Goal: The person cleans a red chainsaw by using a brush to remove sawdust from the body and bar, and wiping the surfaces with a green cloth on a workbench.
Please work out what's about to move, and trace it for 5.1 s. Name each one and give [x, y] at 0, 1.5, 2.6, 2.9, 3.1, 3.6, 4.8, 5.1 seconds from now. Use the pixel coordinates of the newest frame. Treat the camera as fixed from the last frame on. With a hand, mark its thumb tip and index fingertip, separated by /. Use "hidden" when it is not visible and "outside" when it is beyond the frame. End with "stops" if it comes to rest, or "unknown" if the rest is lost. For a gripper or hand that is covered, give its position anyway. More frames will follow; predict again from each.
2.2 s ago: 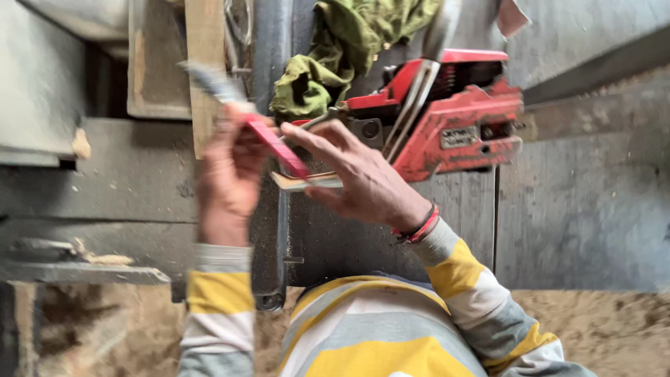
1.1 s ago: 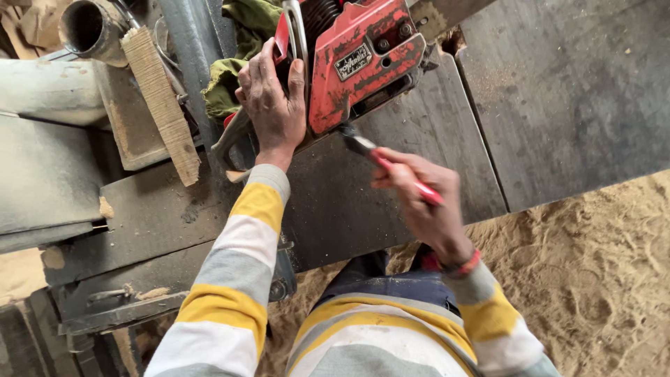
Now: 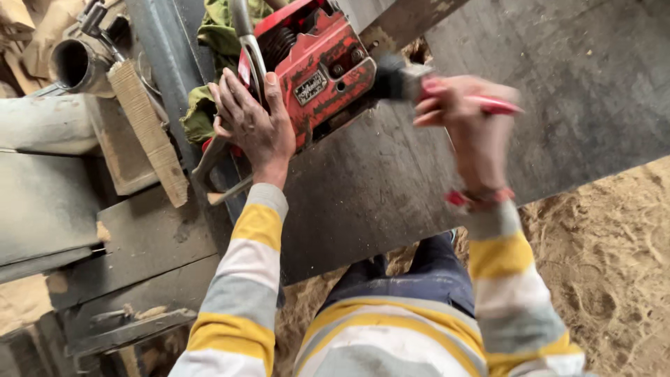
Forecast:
red-handled paintbrush: [434, 90] [327, 204] [321, 198] [325, 202] [267, 226] [294, 218] [283, 214] [295, 214]
red chainsaw: [299, 84] [325, 102] [315, 99] [313, 96] [320, 96] [313, 103] [315, 103] [320, 100]
left hand: [270, 81]/[225, 71] [308, 119]/[268, 74] [254, 147]/[236, 114] [226, 164]/[220, 145] [229, 160]/[230, 146] [224, 164]/[228, 150] [225, 164]/[247, 169] [227, 166]/[235, 151]
right hand: [466, 82]/[444, 87] [339, 203]/[324, 208] [335, 205]/[315, 204] [331, 204]/[315, 206] [273, 219]/[262, 228] [307, 209]/[288, 219] [293, 213]/[277, 217] [301, 220]/[285, 224]

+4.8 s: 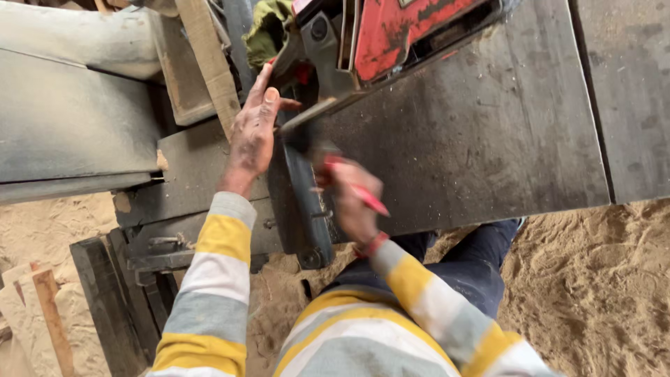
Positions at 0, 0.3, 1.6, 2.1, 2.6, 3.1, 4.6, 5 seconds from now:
red-handled paintbrush: [333, 168] [346, 170] [345, 173] [372, 58] [310, 99] outside [314, 23] outside
red chainsaw: [394, 16] [401, 10] [386, 7] outside outside outside outside [371, 15]
left hand: [269, 94]/[295, 107] [271, 97]/[283, 82] [280, 99]/[292, 99] [333, 115]/[314, 87] [341, 106]/[319, 81] [337, 109]/[320, 88] [300, 83]/[284, 54] [293, 74]/[279, 51]
right hand: [345, 167]/[326, 171] [354, 177]/[334, 180] [351, 162]/[337, 175] [368, 44]/[363, 38] [292, 83]/[311, 102] outside/[329, 2] outside/[316, 40] outside

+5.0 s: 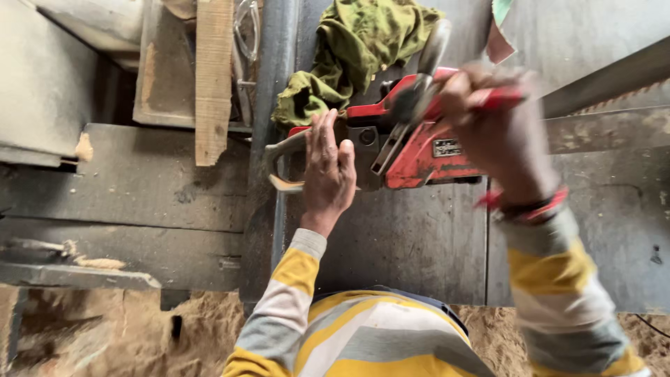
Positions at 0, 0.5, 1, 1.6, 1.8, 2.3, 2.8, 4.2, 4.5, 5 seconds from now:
red-handled paintbrush: [448, 101] [397, 79] [396, 100] [536, 58] [480, 70] [456, 71] [496, 66] [422, 214] [389, 260] [443, 244]
red chainsaw: [429, 138] [427, 143] [434, 142] [445, 137] [436, 140] [438, 138] [442, 137] [454, 147] [466, 150] [469, 145]
left hand: [345, 139]/[332, 109] [351, 143]/[337, 111] [348, 139]/[336, 107] [355, 136]/[342, 106] [384, 128]/[373, 94] [383, 129]/[378, 97] [370, 124]/[375, 93] [366, 138]/[377, 107] [360, 135]/[384, 113] [427, 157]/[413, 113]
right hand: [454, 77]/[437, 102] [388, 45]/[403, 68] [388, 72]/[391, 105] [543, 33]/[532, 57] [468, 58]/[470, 82] [438, 67]/[455, 86] [497, 42]/[480, 60] [412, 197]/[415, 206] [385, 257]/[379, 246] [453, 234]/[438, 237]

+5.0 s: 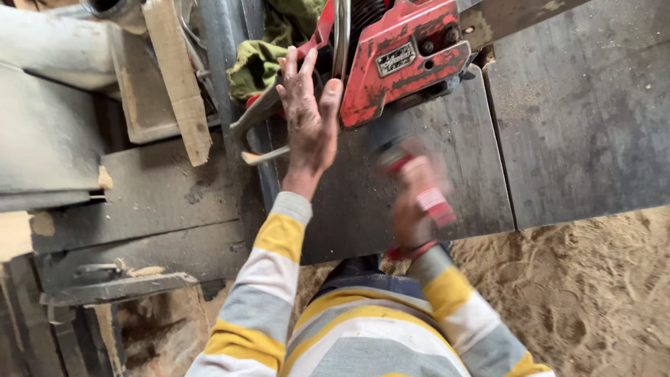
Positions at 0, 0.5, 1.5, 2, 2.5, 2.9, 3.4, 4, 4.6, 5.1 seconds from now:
red-handled paintbrush: [408, 173] [437, 164] [398, 166] [394, 186] [386, 182] [392, 169] [430, 164] [391, 177] [441, 152] [458, 154]
red chainsaw: [379, 57] [376, 66] [369, 69] [384, 72] [412, 72] [424, 72] [423, 65] [426, 68] [421, 64] [419, 68]
left hand: [335, 86]/[312, 48] [375, 77]/[331, 27] [371, 78]/[328, 30] [357, 80]/[336, 36] [369, 79]/[352, 34] [373, 77]/[356, 33] [376, 75]/[356, 25] [379, 76]/[358, 24] [390, 80]/[349, 23] [390, 84]/[351, 26]
right hand: [412, 159]/[404, 168] [442, 160]/[431, 166] [405, 149]/[399, 153] [408, 186]/[405, 168] [396, 177]/[407, 156] [409, 159]/[386, 169] [430, 162]/[415, 155] [397, 163]/[385, 151] [444, 146]/[425, 145] [468, 143]/[465, 125]

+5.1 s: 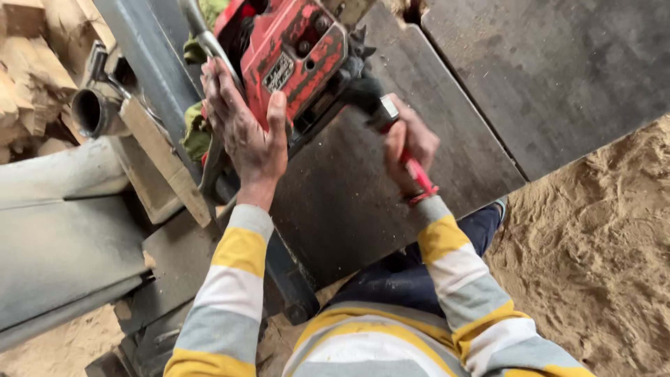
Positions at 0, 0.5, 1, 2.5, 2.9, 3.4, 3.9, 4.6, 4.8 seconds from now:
red-handled paintbrush: [394, 131] [393, 115] [398, 109] [314, 186] [298, 209] [264, 252] [302, 277] [313, 185] [350, 289]
red chainsaw: [268, 75] [267, 69] [261, 72] [259, 91] stops
left hand: [280, 91]/[214, 57] [278, 91]/[213, 57] [275, 92]/[208, 60] [237, 244]/[232, 226] [237, 253]/[237, 233] [226, 302]/[222, 276] [221, 307]/[222, 282] [246, 246]/[241, 244] [244, 245]/[235, 240]
right hand: [397, 116]/[391, 94] [397, 104]/[395, 88] [400, 100]/[387, 96] [327, 194]/[305, 190] [295, 217]/[290, 216] [262, 254]/[252, 256] [307, 267]/[295, 274] [319, 202]/[312, 204] [355, 278]/[350, 279]

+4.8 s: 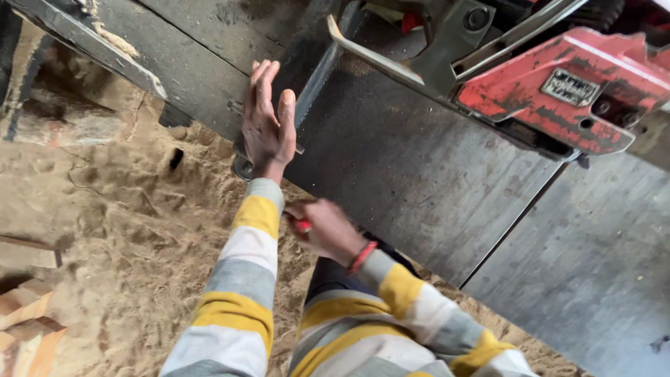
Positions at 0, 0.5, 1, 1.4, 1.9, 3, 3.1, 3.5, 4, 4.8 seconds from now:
red-handled paintbrush: [298, 222] [315, 216] [496, 233] [603, 302] [403, 265] [501, 225] [636, 256] [561, 240] [589, 209] [621, 171]
left hand: [289, 91]/[274, 62] [318, 116]/[329, 86] [378, 114]/[390, 91] [392, 115]/[409, 100] [412, 123]/[427, 113] [535, 208]/[540, 205] [536, 207]/[541, 202] [552, 225]/[551, 213] [583, 228]/[573, 212] [632, 226]/[621, 212]
right hand: [313, 221]/[307, 215] [307, 219]/[307, 212] [494, 230]/[486, 218] [611, 297]/[607, 274] [396, 264]/[396, 258] [503, 229]/[504, 224] [628, 249]/[615, 246] [597, 238]/[579, 231] [607, 158]/[621, 148] [627, 179]/[630, 174]

